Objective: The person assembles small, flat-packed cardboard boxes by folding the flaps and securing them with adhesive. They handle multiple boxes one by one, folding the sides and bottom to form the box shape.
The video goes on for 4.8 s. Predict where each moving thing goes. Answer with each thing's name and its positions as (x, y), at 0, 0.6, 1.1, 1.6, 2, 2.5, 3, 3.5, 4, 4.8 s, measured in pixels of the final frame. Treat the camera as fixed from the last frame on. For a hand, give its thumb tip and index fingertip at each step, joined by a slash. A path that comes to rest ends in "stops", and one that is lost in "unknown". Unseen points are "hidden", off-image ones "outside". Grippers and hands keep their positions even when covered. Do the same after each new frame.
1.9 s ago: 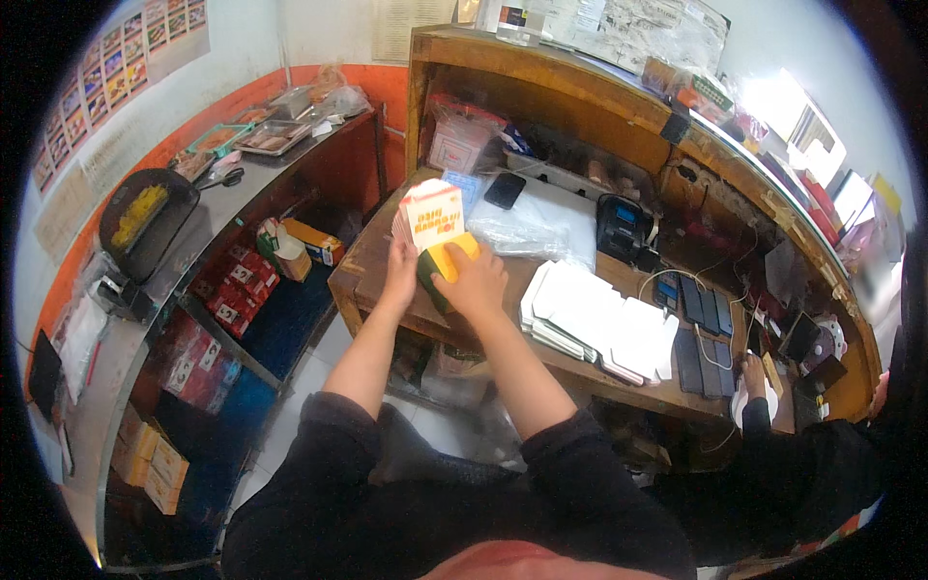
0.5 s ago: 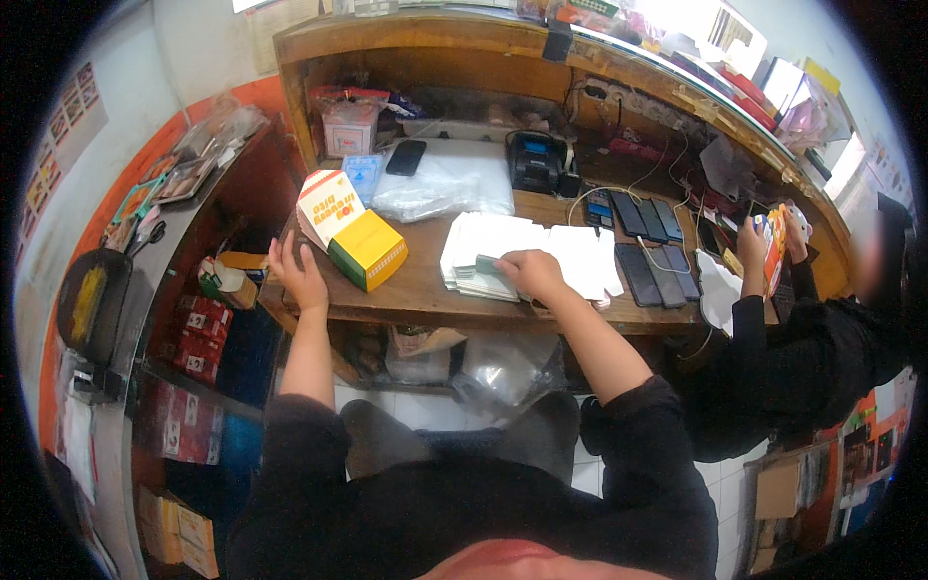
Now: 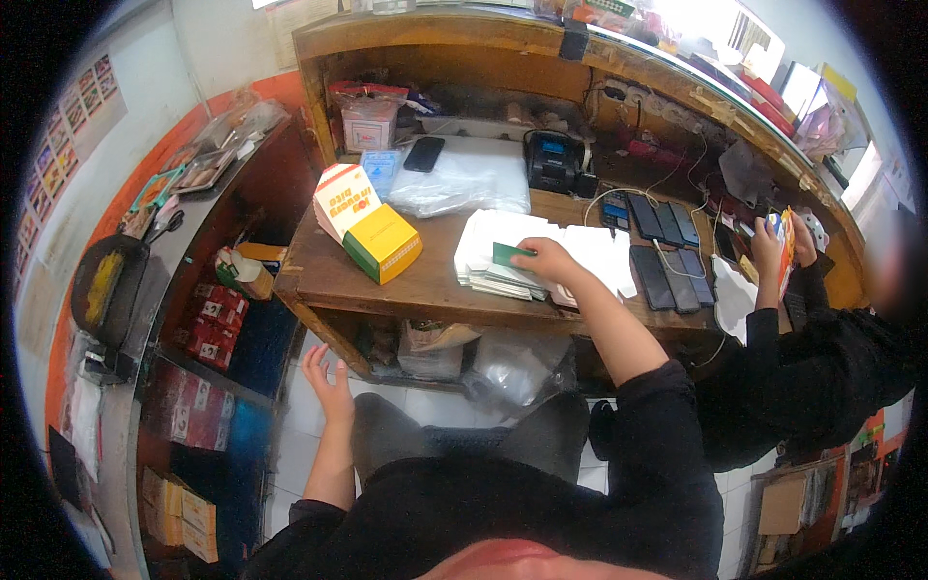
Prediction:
white cardboard food box with orange, green and yellow panels: (545, 252) (548, 258) (470, 386) (464, 371) (457, 391) (450, 400) (457, 394) (435, 366) (443, 368) (485, 393)
left hand: (339, 362)/(324, 346) (430, 348)/(431, 331) (444, 372)/(434, 355) (451, 404)/(457, 383) (456, 408)/(461, 395) (459, 407)/(462, 398) (441, 404)/(444, 391) (433, 373)/(434, 368) (434, 369)/(431, 361) (467, 412)/(463, 395)
right hand: (511, 263)/(516, 264) (529, 241)/(518, 224) (477, 374)/(469, 366) (468, 394)/(462, 391) (460, 395)/(460, 380) (461, 399)/(463, 389) (467, 375)/(469, 351) (457, 372)/(459, 369) (453, 382)/(457, 380) (492, 412)/(496, 401)

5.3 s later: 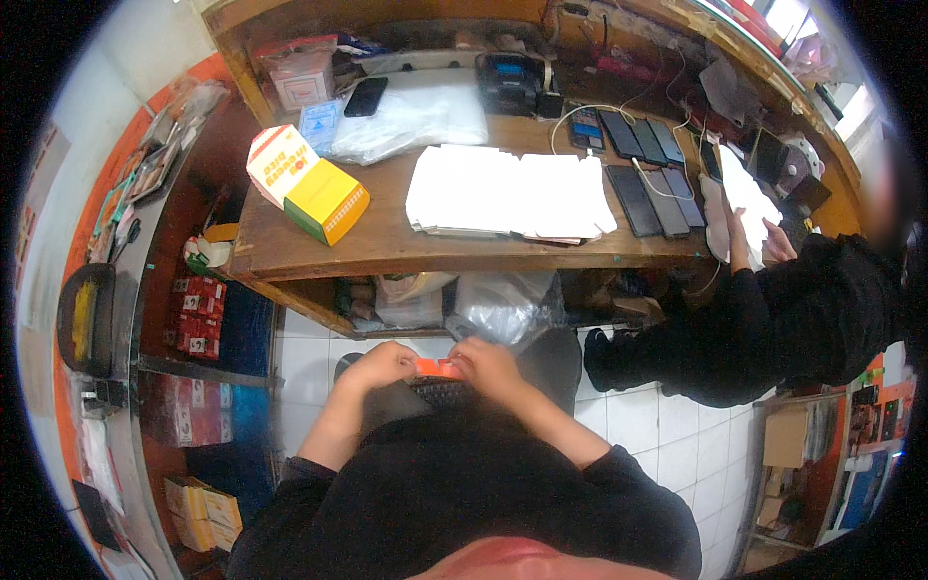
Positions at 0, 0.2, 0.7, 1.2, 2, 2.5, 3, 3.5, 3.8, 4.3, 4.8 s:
white cardboard food box with orange, green and yellow panels: (438, 365) (445, 351) (443, 382) (427, 341) (411, 315) (408, 322) (450, 351) (453, 351) (456, 349) (434, 354) (451, 118)
left hand: (420, 376)/(420, 370) (423, 374)/(419, 370) (434, 387)/(430, 381) (441, 380)/(446, 368) (439, 333)/(436, 335) (455, 354)/(454, 338) (410, 321)/(425, 328) (412, 314)/(425, 319) (412, 314)/(424, 317) (419, 327)/(425, 321) (426, 174)/(431, 159)
right hand: (454, 367)/(455, 359) (447, 376)/(444, 373) (447, 381)/(442, 374) (477, 341)/(472, 339) (445, 335)/(448, 340) (432, 348)/(430, 326) (457, 330)/(451, 321) (453, 331)/(452, 320) (448, 333)/(452, 326) (460, 362)/(458, 346) (587, 318)/(579, 315)

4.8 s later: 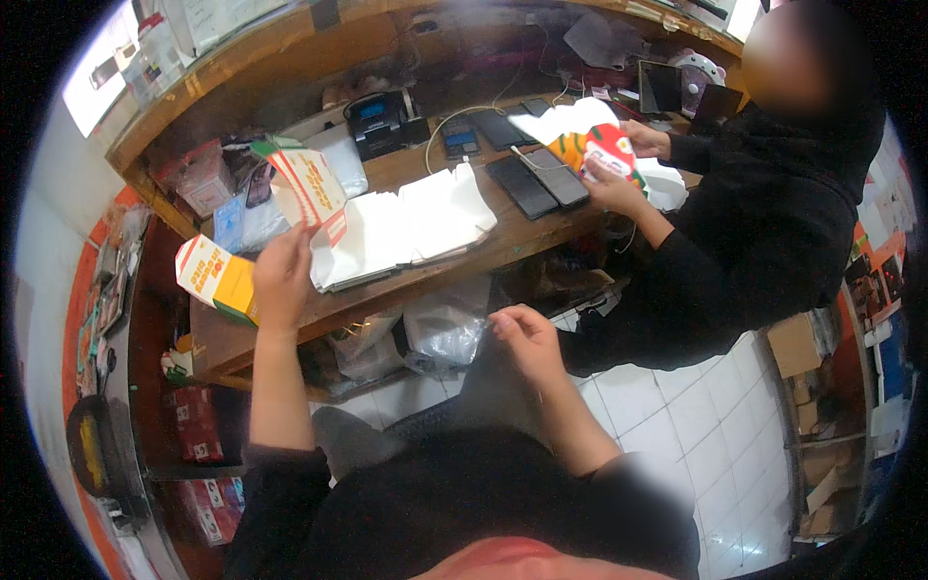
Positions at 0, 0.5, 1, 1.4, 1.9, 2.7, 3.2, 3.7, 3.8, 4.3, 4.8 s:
white cardboard food box with orange, green and yellow panels: (306, 188) (352, 195) stops
colorful cartoon-printed cardboard box with white inside: (583, 142) (583, 142) (548, 178) (469, 177) (460, 182) (464, 169) (431, 161) (457, 174) (457, 175) (456, 186) (448, 178)
left hand: (303, 245)/(303, 230) (403, 247)/(386, 203) (492, 208)/(497, 205) (434, 238)/(442, 231) (446, 252)/(439, 242) (433, 230)/(438, 202) (460, 255)/(464, 240) (446, 257)/(456, 247) (447, 247)/(451, 243) (452, 219)/(446, 215) (406, 245)/(416, 233)
right hand: (498, 319)/(491, 318) (560, 247)/(573, 224) (521, 276)/(524, 218) (499, 252)/(480, 226) (484, 245)/(485, 239) (499, 217)/(500, 205) (509, 238)/(508, 207) (495, 257)/(490, 247) (491, 249)/(487, 238) (483, 217)/(492, 206) (539, 224)/(519, 213)

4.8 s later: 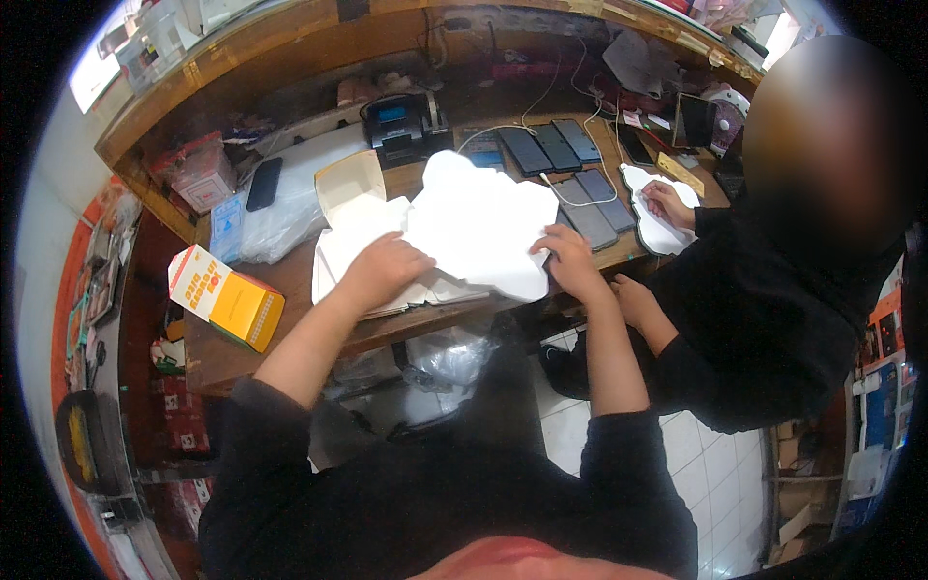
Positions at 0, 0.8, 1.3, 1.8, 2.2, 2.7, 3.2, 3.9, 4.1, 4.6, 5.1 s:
colorful cartoon-printed cardboard box with white inside: (480, 226) (473, 239) (470, 235) (471, 222) (512, 299) (502, 346) (502, 320) (530, 289) (533, 297) (540, 297) (516, 348)
left hand: (418, 275)/(431, 264) (465, 283)/(455, 278) (448, 260)/(440, 247) (420, 269)/(422, 245) (443, 352)/(455, 329) (475, 347)/(481, 334) (480, 343)/(496, 345) (531, 307)/(536, 295) (536, 319)/(538, 302) (537, 339)/(540, 316) (504, 391)/(508, 327)
right hand: (559, 262)/(540, 249) (484, 290)/(488, 275) (488, 250)/(497, 238) (511, 233)/(518, 222) (582, 267)/(589, 247) (485, 344)/(486, 311) (517, 351)/(511, 340) (542, 317)/(554, 318) (555, 324)/(567, 333) (557, 339)/(578, 318) (582, 329)/(582, 298)

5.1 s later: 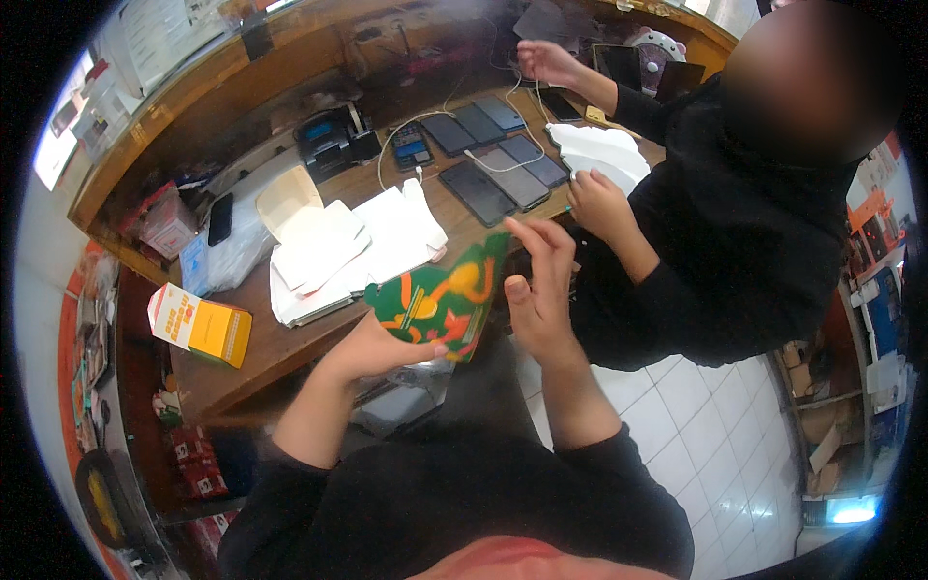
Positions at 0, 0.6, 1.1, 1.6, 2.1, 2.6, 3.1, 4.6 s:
white cardboard food box with orange, green and yellow panels: (309, 229) (309, 229) (309, 229) (309, 229) (309, 229) (320, 228) (312, 299) (523, 384)
colorful cartoon-printed cardboard box with white inside: (442, 302) (442, 304) (451, 303) (482, 235) (498, 200) (621, 80) stops
left hand: (447, 349)/(444, 290) (415, 292)/(359, 202) (461, 277)/(463, 265) (445, 189)/(421, 163) (343, 286)/(326, 263) (331, 281)/(329, 274) (249, 336)/(260, 334) (486, 354)/(481, 357)
right hand: (501, 270)/(503, 245) (470, 233)/(479, 243) (466, 278)/(461, 242) (527, 196)/(525, 187) (517, 180)/(509, 177) (552, 222)/(545, 215) (338, 259)/(331, 217) (582, 397)/(582, 393)

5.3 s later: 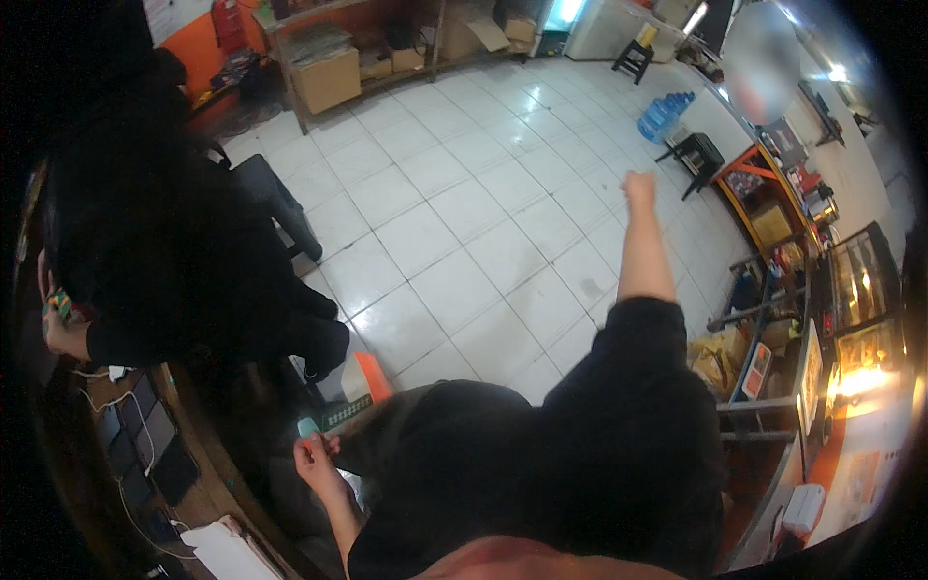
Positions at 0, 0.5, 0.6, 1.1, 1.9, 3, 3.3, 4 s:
white cardboard food box with orange, green and yellow panels: (351, 396) (315, 470) (320, 491) (378, 555) (369, 545) (404, 578) (407, 578) outside
left hand: (310, 435)/(314, 436) (316, 532)/(318, 529) (326, 541)/(329, 537) (405, 567)/(408, 563) (412, 538)/(403, 529) (401, 570)/(394, 562) (395, 577)/(389, 577) (386, 571)/(378, 572)
right hand: (623, 177)/(630, 177) (333, 519)/(317, 515) (337, 526)/(326, 526) (392, 548)/(387, 555) (405, 527)/(403, 537) (396, 552)/(386, 562) (380, 562)/(376, 558) (396, 561)/(377, 571)

